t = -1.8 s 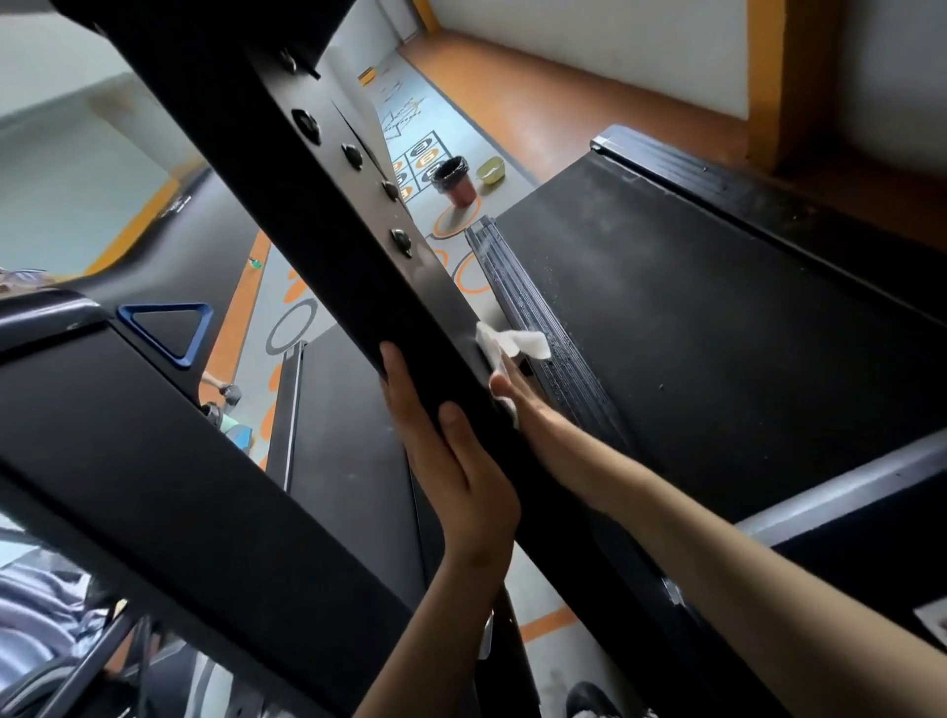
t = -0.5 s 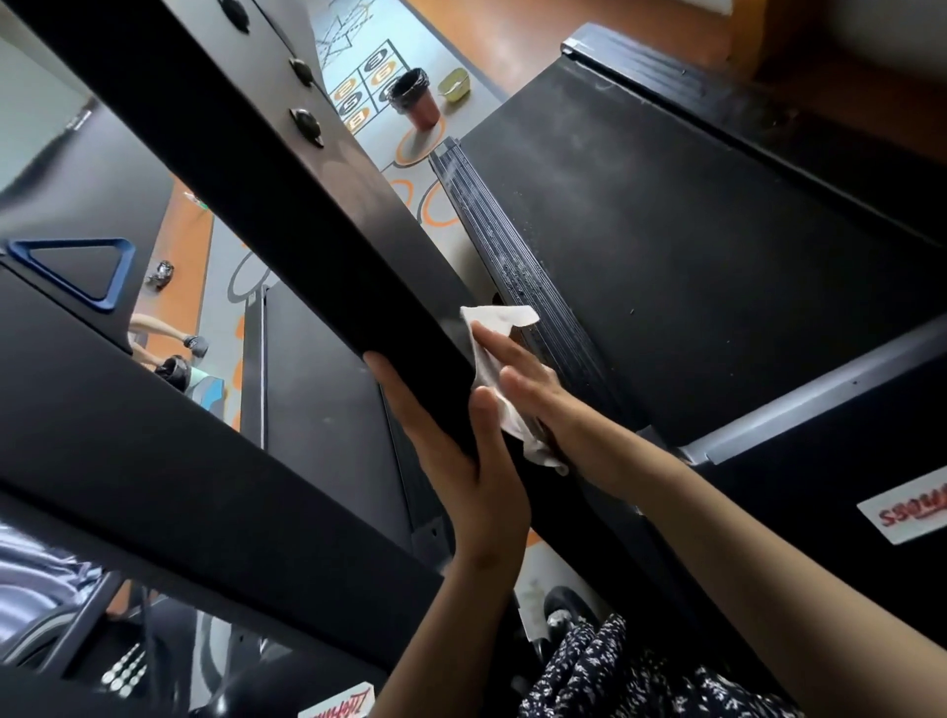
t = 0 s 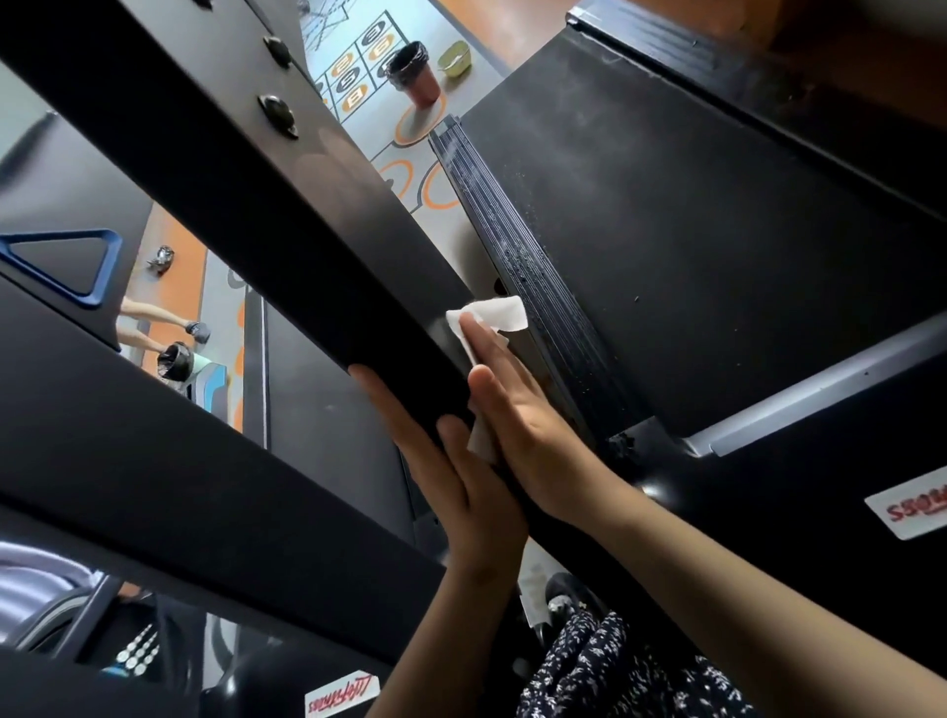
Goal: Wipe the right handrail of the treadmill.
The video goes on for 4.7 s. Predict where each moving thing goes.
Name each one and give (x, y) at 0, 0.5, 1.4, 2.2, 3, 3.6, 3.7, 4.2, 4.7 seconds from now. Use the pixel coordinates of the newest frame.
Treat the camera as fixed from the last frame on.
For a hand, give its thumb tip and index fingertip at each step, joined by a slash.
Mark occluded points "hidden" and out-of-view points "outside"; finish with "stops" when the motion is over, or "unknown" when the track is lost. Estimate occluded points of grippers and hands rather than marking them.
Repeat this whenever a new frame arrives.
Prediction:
white cleaning wipe: (493, 340) (496, 319) (570, 432) (545, 374) (603, 477) (628, 508) (620, 491) (583, 429) (603, 451)

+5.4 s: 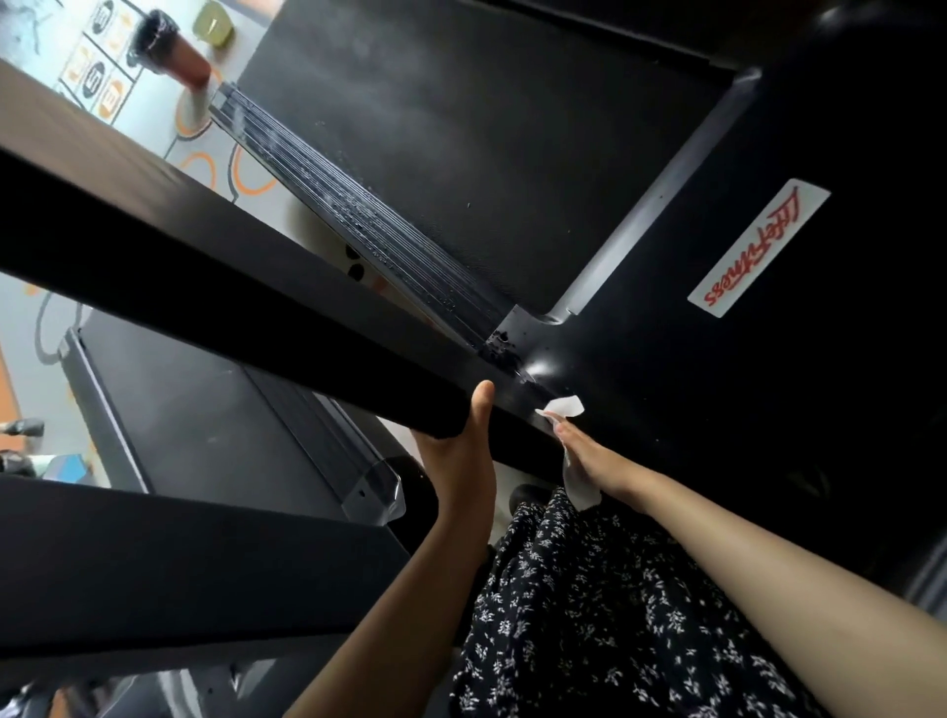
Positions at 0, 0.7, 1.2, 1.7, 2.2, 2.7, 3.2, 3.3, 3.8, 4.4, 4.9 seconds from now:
white cleaning wipe: (564, 429) (568, 420) (497, 357) (496, 354) (533, 392) (569, 429) (587, 449) (586, 448) (550, 402) (363, 320) outside
left hand: (487, 386)/(466, 399) (487, 394)/(467, 406) (494, 391)/(464, 400) (496, 400)/(472, 400) (500, 397)/(478, 402) (509, 397)/(461, 393) (481, 432)/(448, 388) (483, 446)/(454, 396) (449, 434)/(447, 417) (295, 401)/(306, 432) outside
right hand: (554, 429)/(541, 416) (559, 426)/(544, 414) (489, 369)/(485, 362) (488, 366)/(487, 362) (526, 397)/(523, 388) (568, 426)/(547, 418) (598, 446)/(593, 446) (589, 451)/(583, 446) (562, 423)/(542, 432) (313, 375)/(400, 313) outside

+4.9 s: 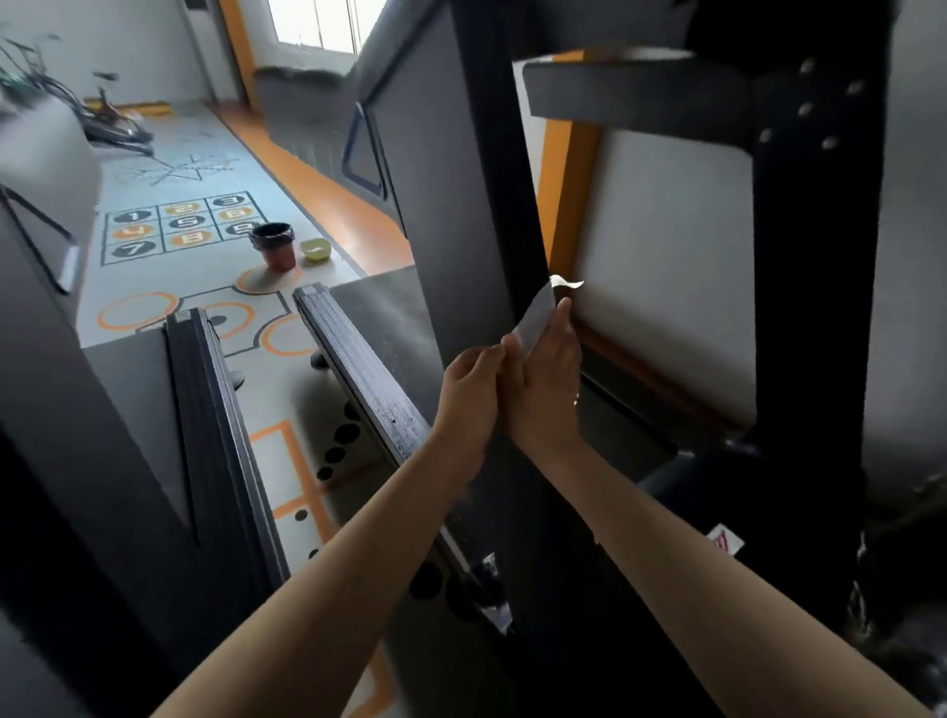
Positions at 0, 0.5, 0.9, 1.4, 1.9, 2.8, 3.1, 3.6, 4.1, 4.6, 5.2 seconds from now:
white cleaning wipe: (537, 314) (494, 131) (457, 53) (457, 82) (450, 86) (463, 70) (465, 76) (464, 101) (446, 103) (406, 140) (415, 139)
left hand: (502, 350)/(519, 372) (445, 188)/(467, 205) (414, 105)/(426, 111) (428, 50)/(407, 72) (442, 98)/(407, 88) outside/(430, 15) (484, 16)/(399, 44) (437, 50)/(387, 87) (419, 71)/(421, 63) (441, 42)/(405, 42) (425, 54)/(400, 67)
right hand: (507, 332)/(566, 306) (454, 162)/(519, 104) (421, 67)/(469, 9) (474, 93)/(468, 79) (465, 111)/(474, 70) (466, 119)/(493, 64) (488, 104)/(502, 66) (501, 83)/(520, 48) (495, 83)/(509, 46) (502, 77)/(508, 57) (511, 41)/(493, 59)

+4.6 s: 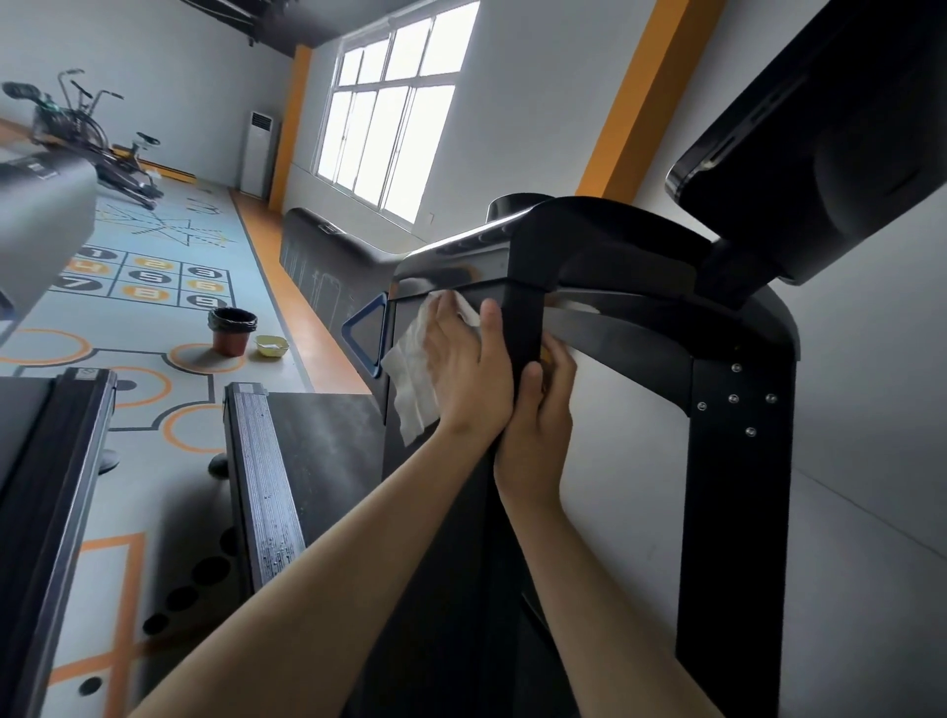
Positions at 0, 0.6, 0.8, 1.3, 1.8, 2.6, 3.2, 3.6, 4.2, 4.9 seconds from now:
white cleaning wipe: (425, 360) (431, 355) (434, 351) (433, 345) (406, 340) (444, 391) (392, 464) (417, 463) (430, 511) (385, 563)
left hand: (486, 303)/(451, 284) (466, 301)/(438, 294) (472, 294)/(431, 294) (475, 277)/(428, 286) (436, 299)/(397, 296) (492, 359)/(443, 323) (418, 429)/(389, 409) (462, 424)/(417, 393) (474, 499)/(445, 445) (404, 522)/(378, 524)
right hand: (535, 357)/(538, 331) (543, 320)/(520, 318) (542, 317)/(516, 317) (537, 320)/(502, 342) (536, 317)/(504, 334) (528, 333)/(505, 337) (537, 354)/(506, 361) (536, 352)/(519, 344) (525, 436)/(517, 430) (527, 466)/(505, 474)

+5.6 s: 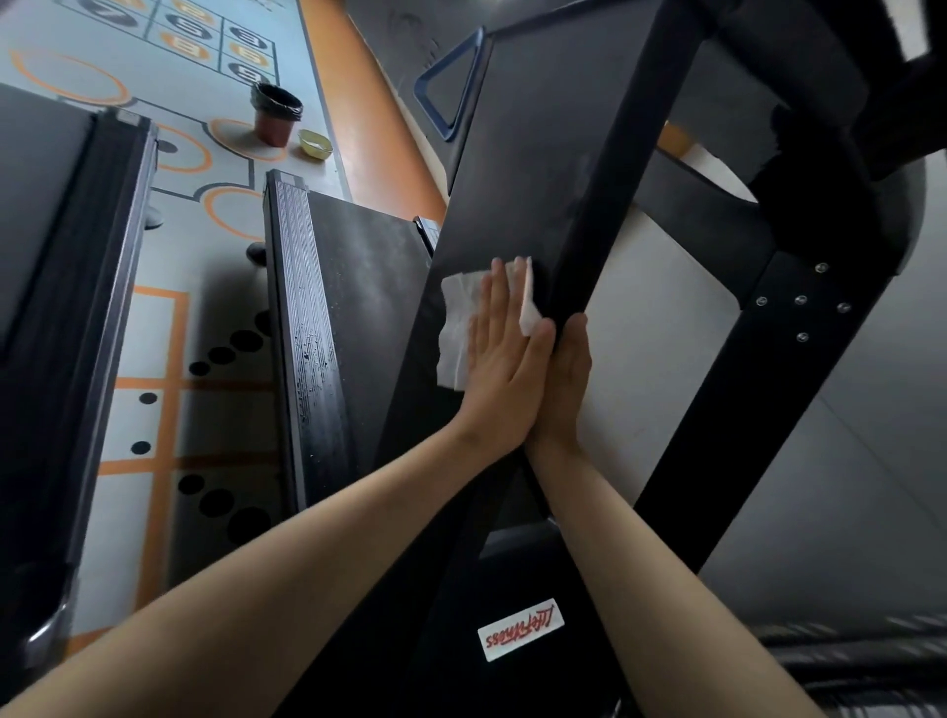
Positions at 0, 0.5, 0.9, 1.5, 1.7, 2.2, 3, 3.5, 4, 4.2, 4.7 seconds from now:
white cleaning wipe: (482, 324) (435, 363) (406, 405) (438, 426) (454, 409) (410, 419) (411, 489) (416, 496) (398, 472) (389, 464) (393, 483)
left hand: (542, 315)/(514, 261) (475, 335)/(441, 301) (436, 376)/(403, 356) (485, 396)/(440, 361) (501, 394)/(463, 344) (438, 394)/(413, 364) (437, 461)/(405, 433) (451, 476)/(421, 437) (426, 450)/(396, 422) (415, 434)/(386, 413) (414, 454)/(387, 431)
right hand: (533, 306)/(523, 311) (567, 332)/(558, 312) (572, 330)/(567, 316) (548, 366)/(523, 354) (499, 437)/(499, 425) (519, 460)/(482, 440) (514, 466)/(475, 451) (514, 469)/(469, 458) (516, 472)/(473, 461) (517, 473)/(469, 469) (517, 470)/(477, 454)

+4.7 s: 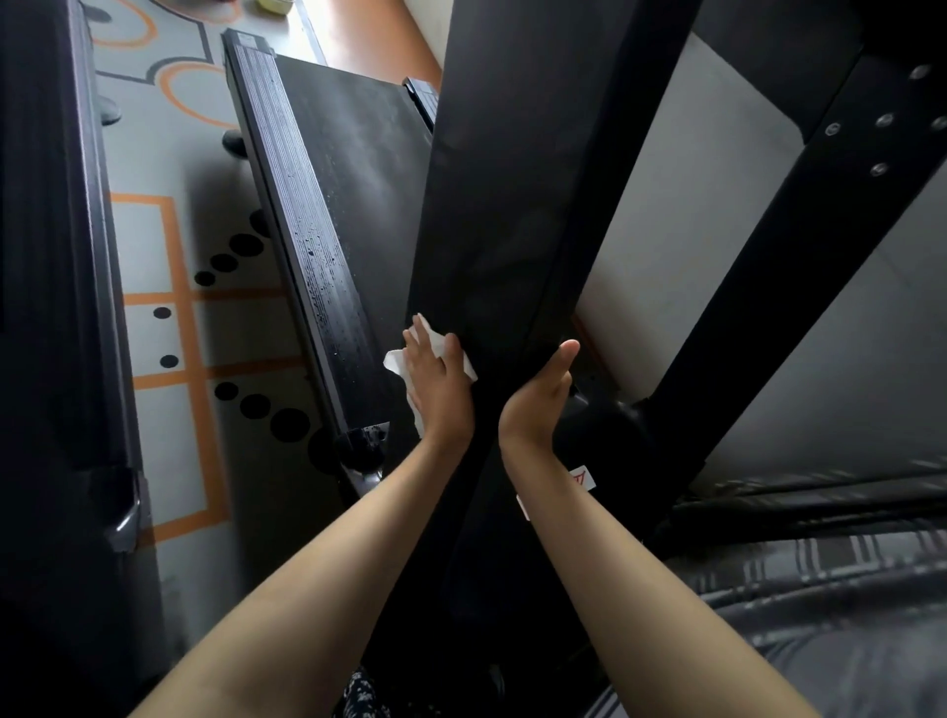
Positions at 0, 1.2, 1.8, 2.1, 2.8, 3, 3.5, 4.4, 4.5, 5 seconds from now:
white cleaning wipe: (426, 366) (410, 392) (421, 425) (436, 467) (415, 456) (405, 439) (402, 437) (426, 487) (415, 475) (393, 463)
left hand: (445, 333)/(413, 313) (427, 361)/(406, 352) (437, 393)/(408, 380) (465, 435)/(423, 415) (438, 422)/(405, 420) (431, 409)/(409, 409) (421, 416)/(408, 404) (440, 457)/(418, 448) (433, 449)/(423, 437) (415, 431)/(392, 434)
right hand: (563, 338)/(517, 324) (481, 387)/(529, 356) (477, 393)/(531, 350) (471, 414)/(504, 379) (457, 437)/(510, 392) (458, 438)/(516, 386) (457, 446)/(506, 391) (452, 461)/(489, 419) (452, 462)/(493, 421) (451, 469)/(498, 426)

